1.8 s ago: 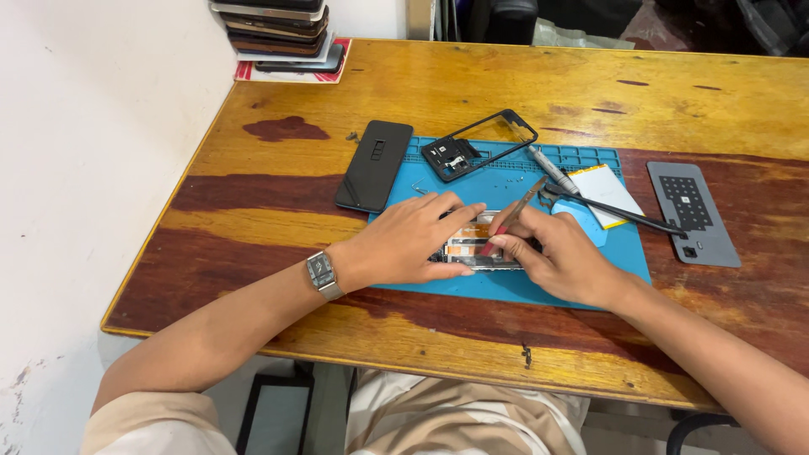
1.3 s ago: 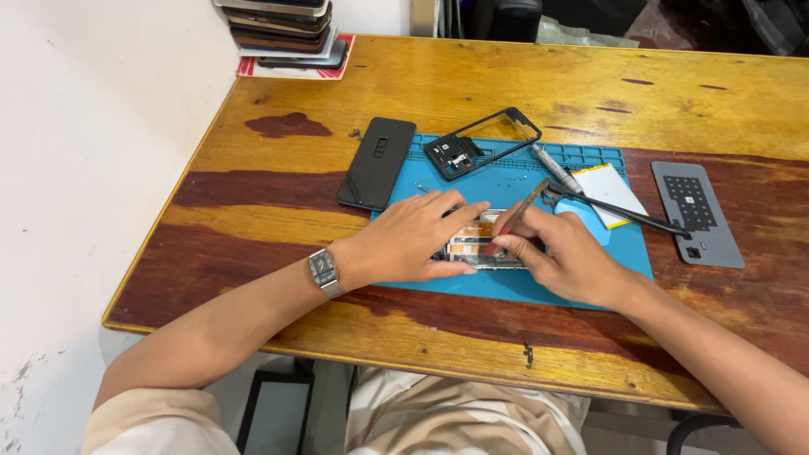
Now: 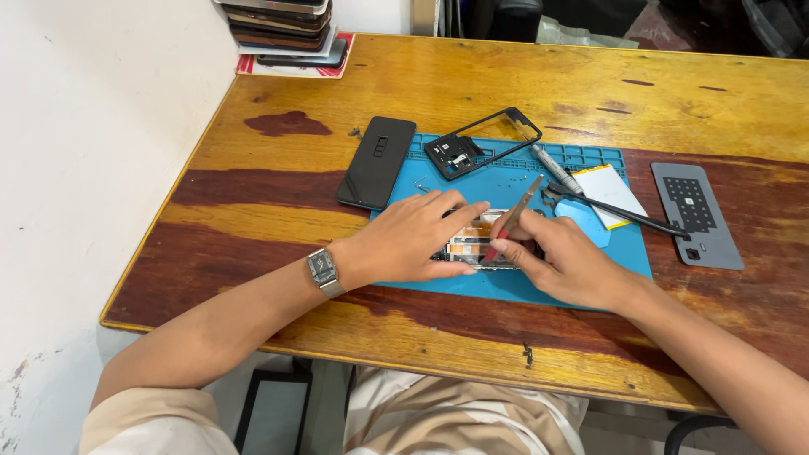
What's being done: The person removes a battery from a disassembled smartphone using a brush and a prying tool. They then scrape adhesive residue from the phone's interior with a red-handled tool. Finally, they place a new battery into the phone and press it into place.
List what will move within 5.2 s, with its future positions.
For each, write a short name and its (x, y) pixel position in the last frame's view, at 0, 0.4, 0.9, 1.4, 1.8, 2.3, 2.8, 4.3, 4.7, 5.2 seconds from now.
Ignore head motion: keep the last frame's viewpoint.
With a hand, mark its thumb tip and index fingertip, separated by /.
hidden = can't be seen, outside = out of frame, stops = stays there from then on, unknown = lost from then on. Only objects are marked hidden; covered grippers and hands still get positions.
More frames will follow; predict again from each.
red-handled metal prying tool: (511, 222) (525, 206) (528, 184) (643, 391) (563, 293) (595, 219) (565, 220) (560, 227) stops
right hand: (497, 250)/(497, 235) (521, 222)/(523, 228) (532, 222)/(511, 190) (534, 396)/(499, 305) (561, 340)/(503, 282) (540, 222)/(507, 229) (540, 243)/(523, 245) (528, 249)/(516, 251) stops

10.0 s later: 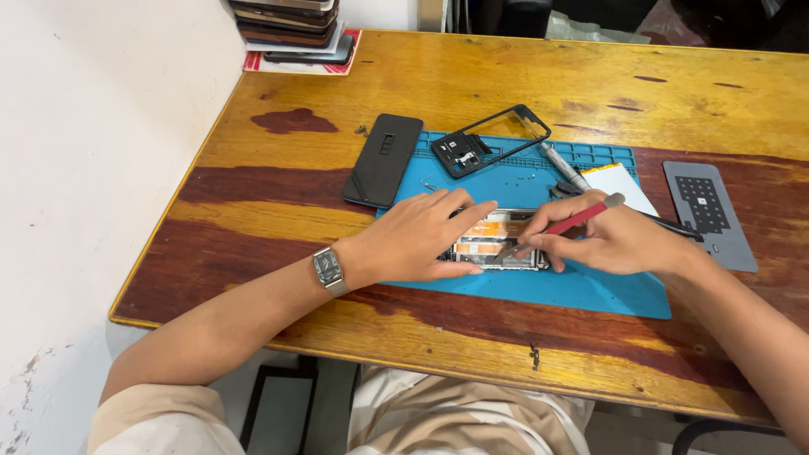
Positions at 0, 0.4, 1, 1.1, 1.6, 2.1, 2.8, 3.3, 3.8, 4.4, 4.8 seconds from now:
red-handled metal prying tool: (566, 225) (567, 227) (567, 223) (565, 226) (566, 225) (598, 157) (504, 259) stops
right hand: (532, 246)/(521, 251) (534, 248)/(522, 250) (534, 246)/(521, 249) (533, 247)/(521, 250) (533, 244)/(523, 249) (606, 163)/(582, 177) (541, 270)/(499, 253) (541, 268)/(494, 250) (541, 271)/(499, 250) (544, 271)/(494, 250) (541, 273)/(500, 254)

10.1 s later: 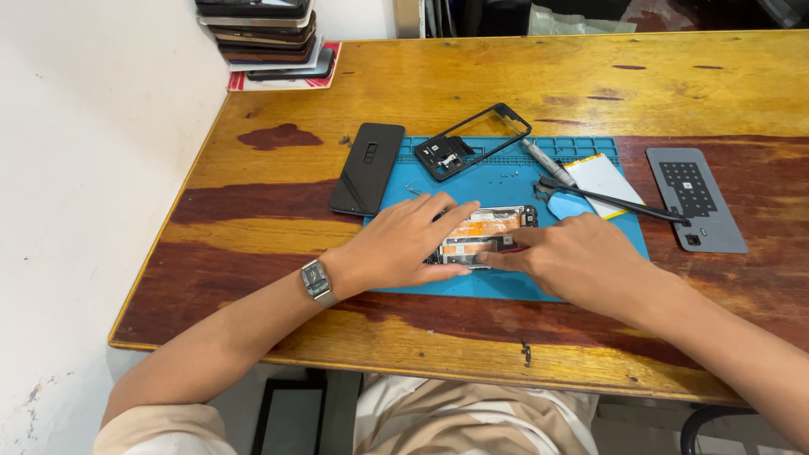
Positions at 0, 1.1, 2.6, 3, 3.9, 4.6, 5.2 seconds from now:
red-handled metal prying tool: hidden hidden (498, 281) (571, 186) (602, 173) (560, 248) (543, 256)
black long-handled brush: (616, 202) (616, 202) (616, 202) (616, 202) (614, 199) (552, 251) (545, 257)
left hand: (464, 275)/(473, 204) (462, 275)/(471, 204) (456, 276)/(470, 204) (456, 278)/(470, 207) (448, 278)/(467, 206) stops
right hand: (535, 264)/(477, 258) (536, 259)/(481, 259) (510, 293)/(469, 261) (557, 208)/(562, 191) (599, 196)/(605, 183) (554, 262)/(543, 255) (544, 270)/(533, 255)

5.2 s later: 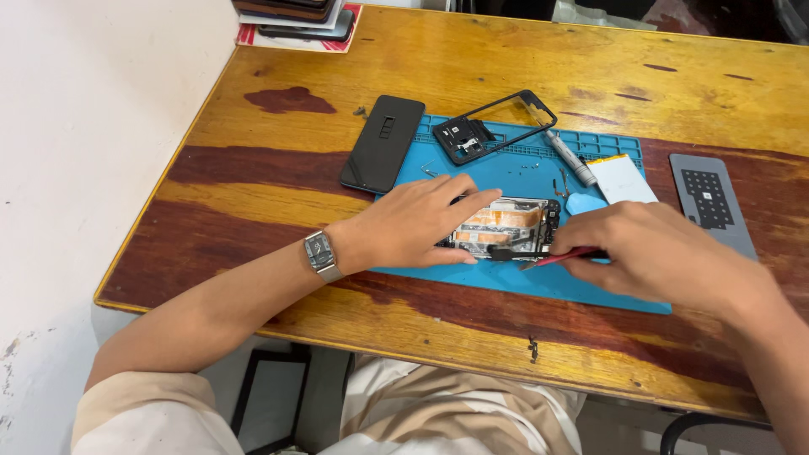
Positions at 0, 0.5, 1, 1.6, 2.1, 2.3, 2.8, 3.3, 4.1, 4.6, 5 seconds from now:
red-handled metal prying tool: (565, 255) (552, 254) (557, 234) (587, 211) (567, 204) (558, 202) (552, 199) (553, 200) (553, 201) (555, 200) (568, 191)
black long-handled brush: (566, 257) (554, 252) (561, 234) (584, 225) (569, 213) (563, 211) (585, 252) stops
left hand: (466, 264)/(496, 192) (467, 265)/(497, 193) (469, 264)/(504, 192) (471, 263)/(514, 235) stops
right hand: (564, 270)/(554, 254) (551, 267)/(538, 248) (552, 251)/(538, 237) (581, 227)/(569, 210) (552, 213)/(548, 216) (541, 208)/(537, 213) (539, 202)/(533, 215) (541, 201)/(534, 211) (545, 202)/(536, 212) (546, 201)/(537, 210) (564, 183)/(556, 198)

